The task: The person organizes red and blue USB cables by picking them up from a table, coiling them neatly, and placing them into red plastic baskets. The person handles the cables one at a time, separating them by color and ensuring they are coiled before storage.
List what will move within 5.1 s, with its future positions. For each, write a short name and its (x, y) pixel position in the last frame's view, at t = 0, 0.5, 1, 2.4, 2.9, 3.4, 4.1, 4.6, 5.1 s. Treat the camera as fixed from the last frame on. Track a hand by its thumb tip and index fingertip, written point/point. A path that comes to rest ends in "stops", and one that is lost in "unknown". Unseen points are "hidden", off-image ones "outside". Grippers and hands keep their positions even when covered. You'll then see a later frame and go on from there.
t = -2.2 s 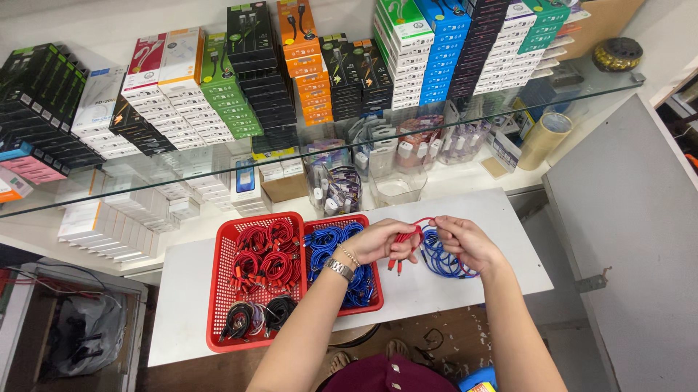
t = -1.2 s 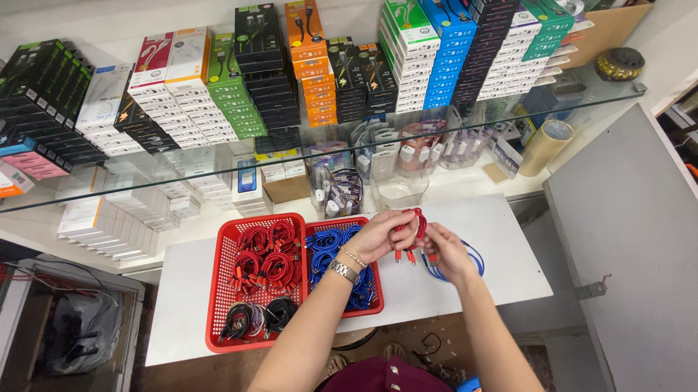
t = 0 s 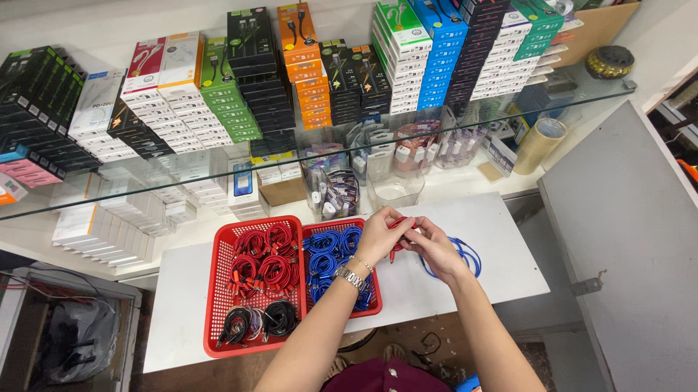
red USB cable: (401, 232) (408, 231) (405, 231) (328, 233) (285, 241) (293, 235) (282, 234) stops
blue USB cable: (456, 259) (456, 259) (456, 259) (456, 259) (456, 259) (456, 259) (456, 259) (446, 253) (443, 217)
left hand: (411, 221)/(405, 222) (403, 231)/(411, 226) (404, 231)/(404, 221) (317, 236)/(317, 226) (274, 241)/(269, 236) (291, 227)/(288, 221) (413, 229)/(413, 225) (428, 239)/(427, 237) (430, 220)/(428, 221)
right hand: (409, 229)/(406, 224) (423, 231)/(413, 223) (409, 233)/(409, 227) (339, 227)/(334, 222) (292, 230)/(289, 223) (299, 232)/(298, 222) (416, 232)/(416, 229) (462, 255)/(461, 246) (446, 201)/(442, 202)

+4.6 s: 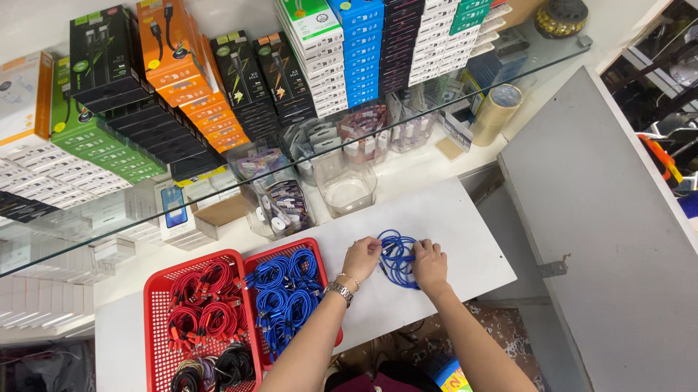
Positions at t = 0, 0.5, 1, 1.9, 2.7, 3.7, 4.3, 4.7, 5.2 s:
blue USB cable: (399, 262) (387, 232) (391, 217) (376, 246) (344, 242) (360, 246) (388, 235) (392, 225) (368, 258)
left hand: (380, 248)/(379, 245) (377, 233)/(375, 231) (328, 230)/(336, 226) (357, 252)/(364, 264) (338, 225)/(344, 226) (354, 238)/(357, 234) (294, 223)/(294, 221) (353, 234)/(336, 213) (371, 234)/(363, 241)
right hand: (416, 259)/(415, 250) (386, 217)/(383, 218) (425, 203)/(417, 206) (386, 224)/(378, 227) (368, 251)/(362, 247) (388, 221)/(381, 221) (447, 221)/(441, 218) (410, 221)/(396, 206) (376, 245)/(362, 234)

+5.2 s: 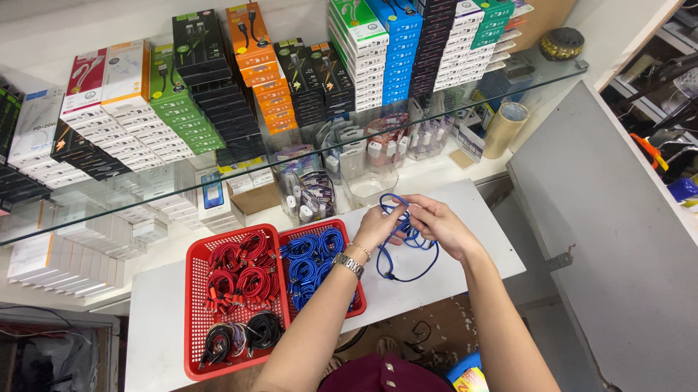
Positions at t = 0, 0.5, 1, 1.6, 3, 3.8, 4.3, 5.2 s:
blue USB cable: (401, 226) (394, 208) (381, 222) (406, 205) (373, 225) (388, 201) (358, 217) (355, 224)
left hand: (403, 207)/(394, 217) (358, 193)/(366, 191) (363, 200)/(371, 194) (331, 206)/(339, 204) (369, 223)/(376, 229) (364, 215)/(375, 221) (361, 215)/(369, 215) (363, 223)/(362, 226)
right hand: (411, 209)/(398, 201) (454, 210)/(450, 216) (415, 204)/(405, 213) (456, 212)/(447, 220) (384, 223)/(381, 219) (421, 200)/(419, 203) (373, 241)/(370, 249) (367, 249)/(362, 258)

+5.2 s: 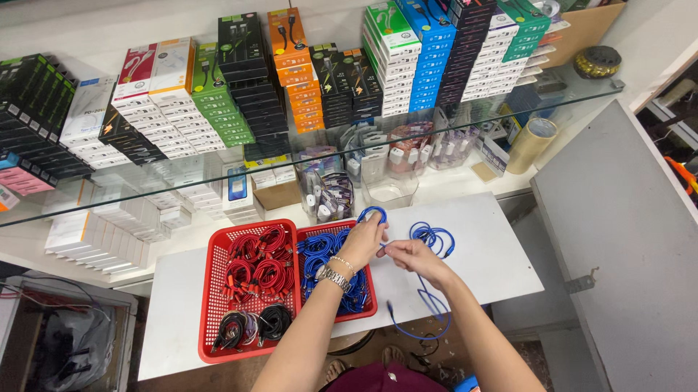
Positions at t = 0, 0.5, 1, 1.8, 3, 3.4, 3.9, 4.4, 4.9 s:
blue USB cable: (375, 225) (393, 219) (387, 219) (351, 229) (351, 217) (353, 216) (382, 231) (391, 231) (376, 221)
left hand: (384, 224)/(382, 228) (376, 204)/(383, 214) (381, 214)/(391, 225) (351, 210)/(356, 222) (308, 196)/(319, 203) (349, 200)/(357, 211) (386, 224)/(382, 240) (384, 227)/(393, 240) (378, 213)/(378, 222)
right hand: (385, 250)/(380, 260) (416, 228)/(408, 240) (406, 223)/(401, 232) (376, 237)/(371, 248) (423, 238)/(423, 249) (374, 241)/(364, 241) (392, 237)/(386, 214) (412, 209)/(410, 209) (389, 236)/(384, 245)

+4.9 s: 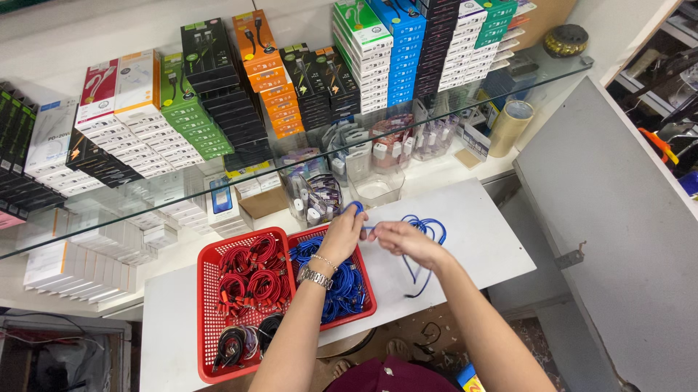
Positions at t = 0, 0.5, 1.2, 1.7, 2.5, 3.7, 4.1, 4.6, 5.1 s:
blue USB cable: (361, 220) (374, 215) (347, 227) (325, 209) (329, 225) (344, 233) (355, 243) (354, 231) (353, 235)
left hand: (362, 211)/(363, 220) (364, 202)/(376, 209) (353, 230)/(342, 230) (310, 213)/(307, 223) (325, 206)/(334, 206) (348, 224)/(351, 231) (353, 220)/(362, 234) (350, 230)/(354, 223) (350, 236)/(350, 227)
right hand: (376, 233)/(371, 243) (388, 222)/(380, 231) (390, 241)/(387, 249) (436, 230)/(434, 232) (346, 252)/(337, 258) (351, 245)/(349, 241) (364, 234)/(365, 233) (367, 231)/(371, 224) (359, 235)/(362, 226)

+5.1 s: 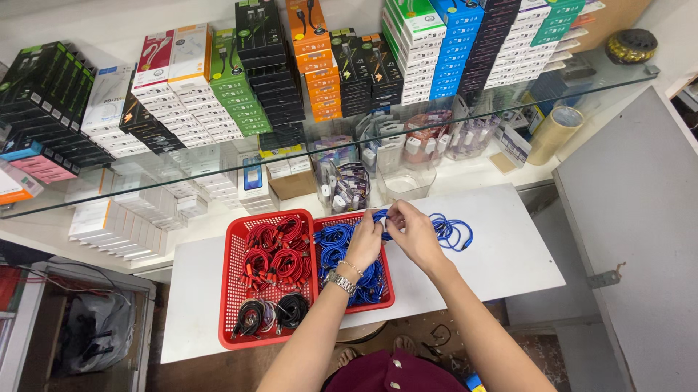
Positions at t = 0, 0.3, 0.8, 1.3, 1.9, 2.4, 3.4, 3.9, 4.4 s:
blue USB cable: (383, 223) (384, 224) (356, 220) (359, 238) stops
blue USB cable: (450, 232) (450, 232) (450, 232) (450, 232) (450, 232) (447, 231) (397, 209) (406, 204) (394, 210)
left hand: (378, 224)/(379, 216) (377, 222)/(383, 217) (351, 213)/(350, 206) (347, 246)/(348, 234) (392, 220)/(393, 217) (431, 244)/(430, 242) (390, 185)/(395, 193) (363, 185)/(368, 194) (374, 186)/(384, 189)
right hand: (390, 224)/(394, 215) (399, 217)/(393, 203) (371, 219)/(366, 213) (368, 234)/(369, 226) (420, 224)/(422, 218) (445, 235)/(454, 236) (440, 205)/(435, 204) (444, 202)/(435, 205) (400, 204)/(401, 192)

